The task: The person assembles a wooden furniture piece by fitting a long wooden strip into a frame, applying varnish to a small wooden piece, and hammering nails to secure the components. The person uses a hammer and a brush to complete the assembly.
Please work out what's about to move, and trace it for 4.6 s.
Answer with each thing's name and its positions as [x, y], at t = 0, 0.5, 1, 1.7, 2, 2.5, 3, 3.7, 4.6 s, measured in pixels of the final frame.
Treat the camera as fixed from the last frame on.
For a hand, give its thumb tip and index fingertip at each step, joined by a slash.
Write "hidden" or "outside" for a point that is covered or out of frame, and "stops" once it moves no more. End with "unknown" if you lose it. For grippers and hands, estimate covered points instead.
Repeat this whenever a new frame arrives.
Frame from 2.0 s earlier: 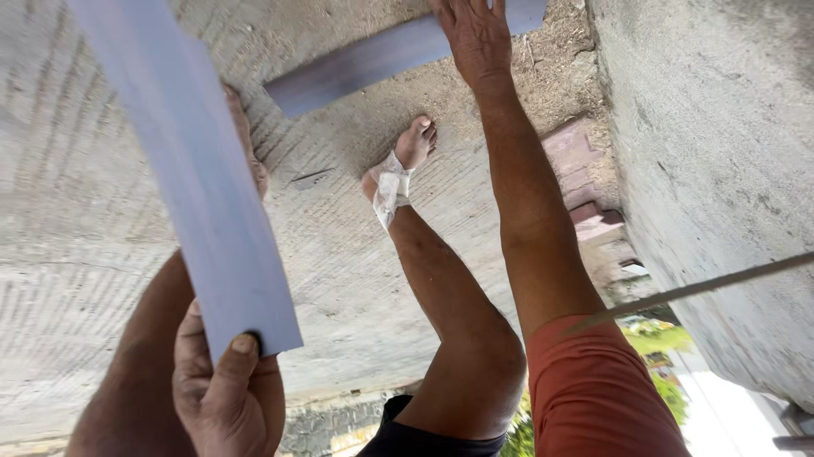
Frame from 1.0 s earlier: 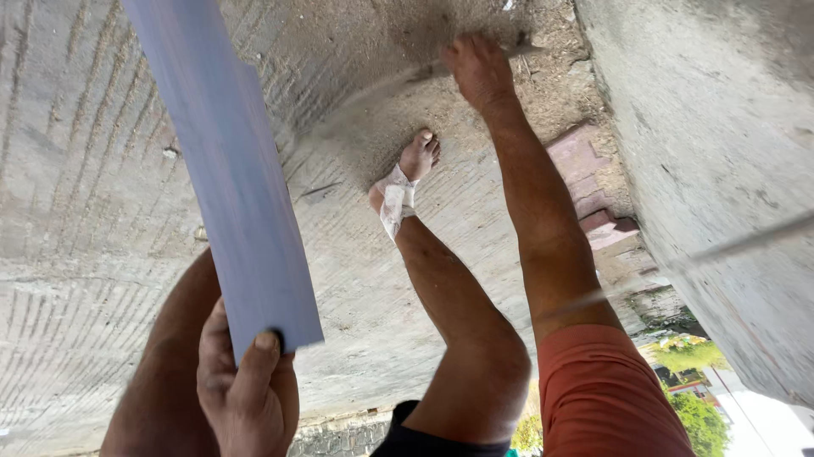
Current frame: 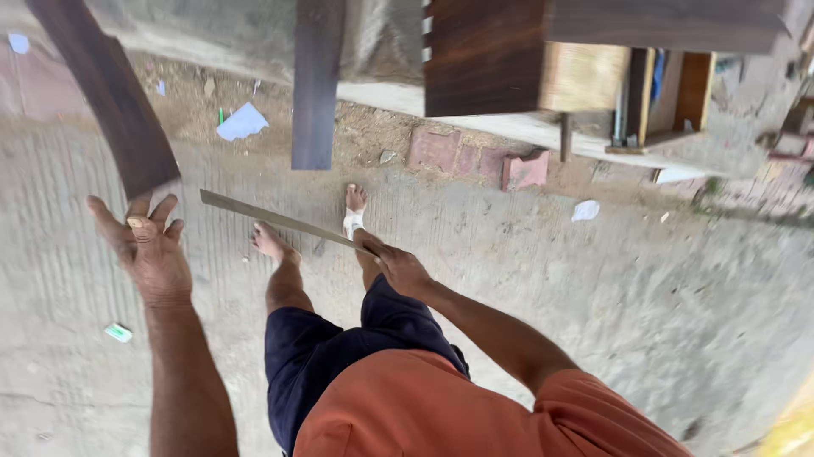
long straight wood-grain laminate strip: [290, 222] [544, 88] [560, 61] [622, 4] outside [605, 22] [555, 67] [539, 74] [551, 71]
left hand: [142, 226]/[110, 202] [418, 105]/[412, 87] [470, 85]/[452, 57] [478, 87]/[461, 78] [489, 80]/[471, 76] [485, 80]/[467, 81] [467, 81]/[445, 76] [466, 83]/[452, 79] [472, 87]/[453, 87]
right hand: [370, 252]/[360, 233] [384, 243]/[380, 207] [573, 109]/[582, 85] [552, 103]/[562, 83] [553, 103]/[563, 86] [555, 102]/[571, 87] [552, 88]/[565, 83] [559, 95]/[580, 81] [563, 93]/[579, 84]

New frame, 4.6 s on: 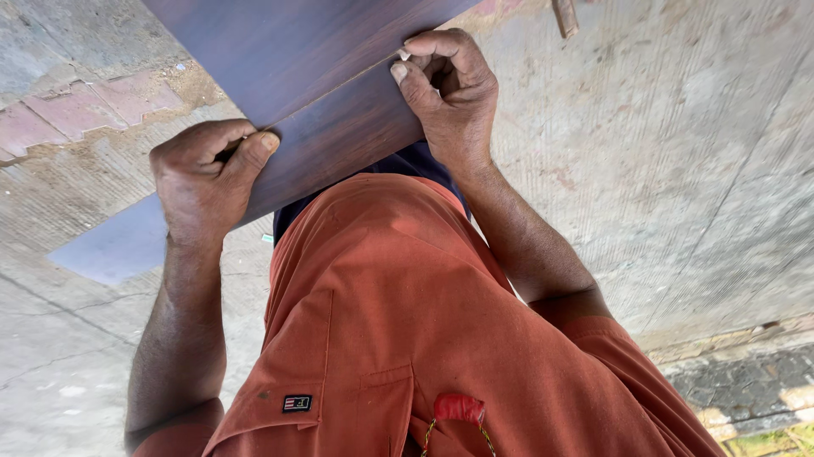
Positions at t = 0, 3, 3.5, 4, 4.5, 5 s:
long straight wood-grain laminate strip: [265, 175] [181, 152] [177, 136] [180, 127] [185, 137] [261, 215]
right hand: [399, 68]/[410, 54] outside outside outside outside [436, 105]/[429, 84]

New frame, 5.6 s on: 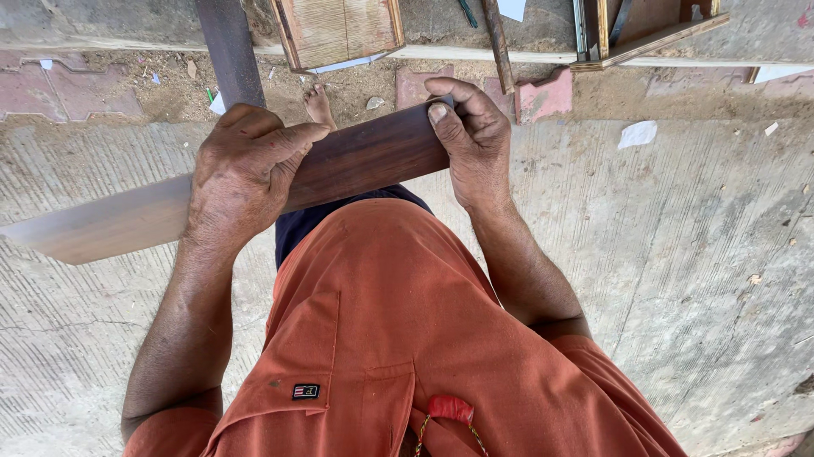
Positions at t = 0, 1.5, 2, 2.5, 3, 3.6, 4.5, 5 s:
long straight wood-grain laminate strip: [248, 188] [557, 151] [647, 178] [731, 170] outside outside [759, 1] [517, 114]
small blue and red hand plane: outside outside outside outside outside [633, 31] [666, 197] [517, 334]
left hand: [315, 139]/[320, 125] [514, 149]/[539, 118] [564, 156]/[580, 139] [668, 158]/[678, 146] [626, 72]/[628, 56] outside [620, 158]/[600, 138] [478, 308]/[468, 266]
right hand: [435, 109]/[432, 86] [580, 151]/[565, 128] [698, 189]/[686, 175] [754, 173]/[744, 162] outside [803, 85]/[788, 90] [726, 51]/[723, 43] [531, 135]/[509, 110]

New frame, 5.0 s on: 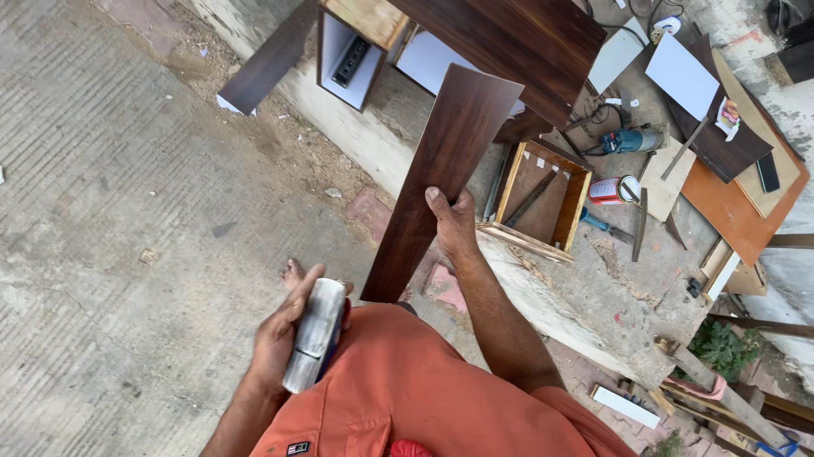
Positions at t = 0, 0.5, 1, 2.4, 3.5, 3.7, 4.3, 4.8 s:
long straight wood-grain laminate strip: [432, 178] [417, 87] [360, 1] outside outside outside outside outside
small blue and red hand plane: [317, 335] [178, 221] [206, 69] outside outside outside outside outside
left hand: [301, 299]/[322, 270] [144, 194]/[180, 168] [217, 58]/[231, 54] outside/[308, 8] outside outside outside outside
right hand: [433, 191]/[429, 180] [415, 64]/[458, 53] outside outside outside outside outside outside

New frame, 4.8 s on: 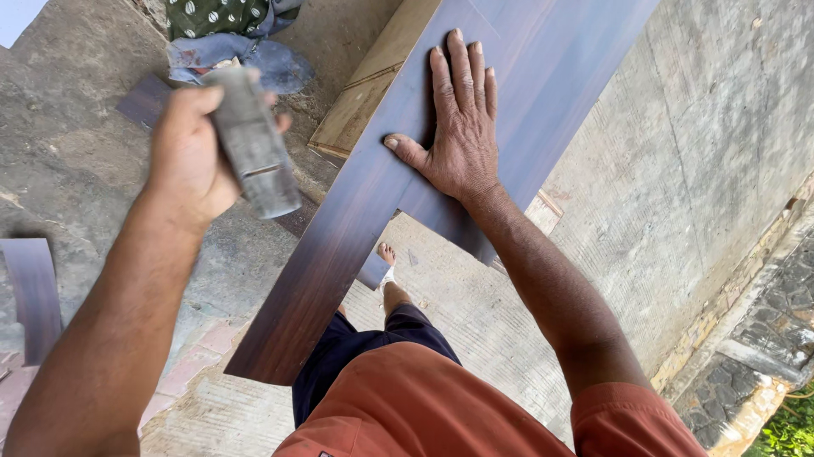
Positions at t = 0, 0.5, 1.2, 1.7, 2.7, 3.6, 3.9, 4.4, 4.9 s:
small blue and red hand plane: [252, 142] [312, 120] [266, 53] [260, 93] [313, 190] [314, 173] [391, 29] [332, 132] outside
left hand: [220, 87]/[250, 76] [288, 52]/[330, 75] [264, 36]/outside [253, 98]/[235, 91] [312, 224]/[302, 172] [324, 184]/[306, 142] [420, 19]/[409, 2] [348, 145]/[325, 112] outside
right hand: [381, 141]/[436, 52] [376, 153]/[432, 57] [377, 155]/[431, 55] [382, 155]/[436, 57] [371, 162]/[430, 62] [364, 164]/[417, 63] [362, 163]/[414, 64] stops

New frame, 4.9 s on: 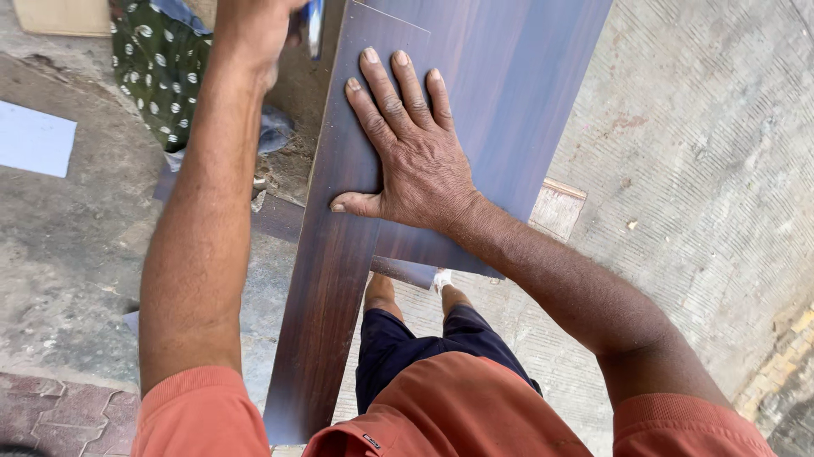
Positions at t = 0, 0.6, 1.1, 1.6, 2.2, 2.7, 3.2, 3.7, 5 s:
long straight wood-grain laminate strip: [343, 226] [342, 221] [151, 166] [325, 337] [507, 298] [492, 310] [493, 309] [493, 308] [477, 319]
small blue and red hand plane: [310, 18] [270, 119] [269, 126] hidden hidden hidden hidden hidden hidden
left hand: outside [258, 154]/[279, 171] [205, 237]/[216, 234] [372, 415]/[371, 420] [476, 344]/[456, 340] [469, 337]/[448, 338] [470, 333]/[451, 327] [485, 265]/[476, 272] [472, 248]/[467, 261]
right hand: [331, 207]/[355, 85] [333, 202]/[353, 79] [421, 84]/outside [589, 121]/[568, 84] [594, 132]/[540, 149] [532, 168]/[531, 147] [534, 160]/[535, 144] [531, 161]/[536, 147] [481, 204]/[483, 198]

